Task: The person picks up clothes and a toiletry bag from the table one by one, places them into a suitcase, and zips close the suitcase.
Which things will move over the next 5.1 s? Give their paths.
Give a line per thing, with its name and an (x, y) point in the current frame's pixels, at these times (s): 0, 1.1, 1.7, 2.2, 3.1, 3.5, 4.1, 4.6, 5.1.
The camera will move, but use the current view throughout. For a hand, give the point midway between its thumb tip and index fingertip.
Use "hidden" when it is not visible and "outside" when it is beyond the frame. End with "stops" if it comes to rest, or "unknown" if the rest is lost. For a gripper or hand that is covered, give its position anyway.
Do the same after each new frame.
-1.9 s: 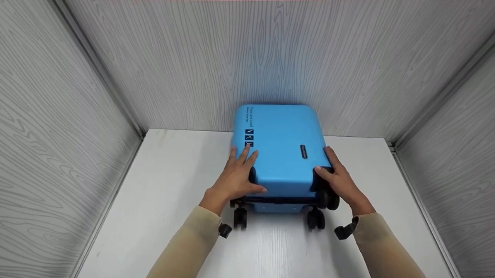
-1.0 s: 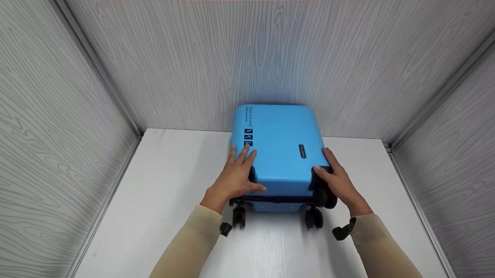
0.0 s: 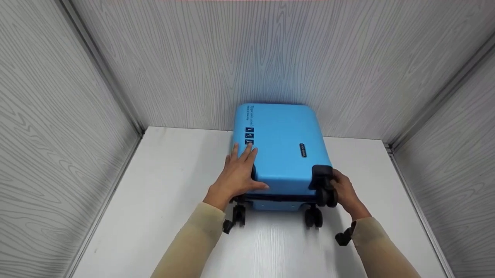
metal suitcase zipper pull: hidden (331, 185) (334, 191) hidden hidden hidden hidden (306, 204) (297, 204)
right hand: (321, 171) (329, 184) (328, 195) (324, 194) (323, 193) (323, 194) (313, 198) (303, 202) (294, 203)

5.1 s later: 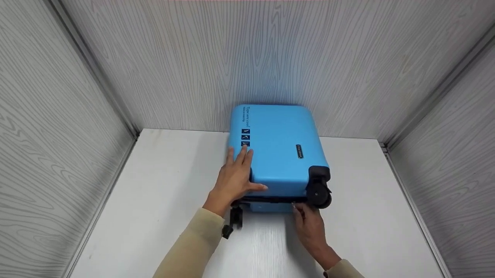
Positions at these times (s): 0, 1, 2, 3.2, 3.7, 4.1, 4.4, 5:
metal suitcase zipper pull: (294, 205) (290, 205) (289, 204) (270, 206) (262, 205) (258, 205) stops
right hand: (291, 205) (289, 207) (287, 205) (269, 206) (258, 206) (255, 207) (256, 206) (285, 185)

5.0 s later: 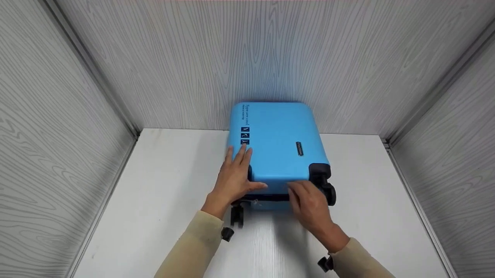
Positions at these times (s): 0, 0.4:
right hand: (285, 183) (301, 164)

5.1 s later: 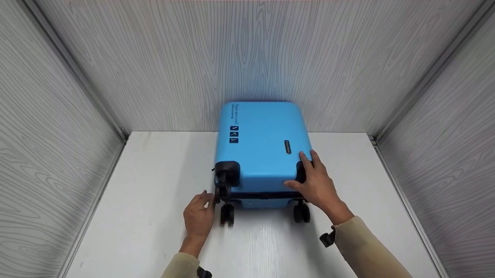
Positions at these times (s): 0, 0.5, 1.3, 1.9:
metal suitcase zipper pull: hidden (212, 194) (212, 187) (212, 181)
left hand: (211, 193) (212, 190) (208, 184) (208, 178)

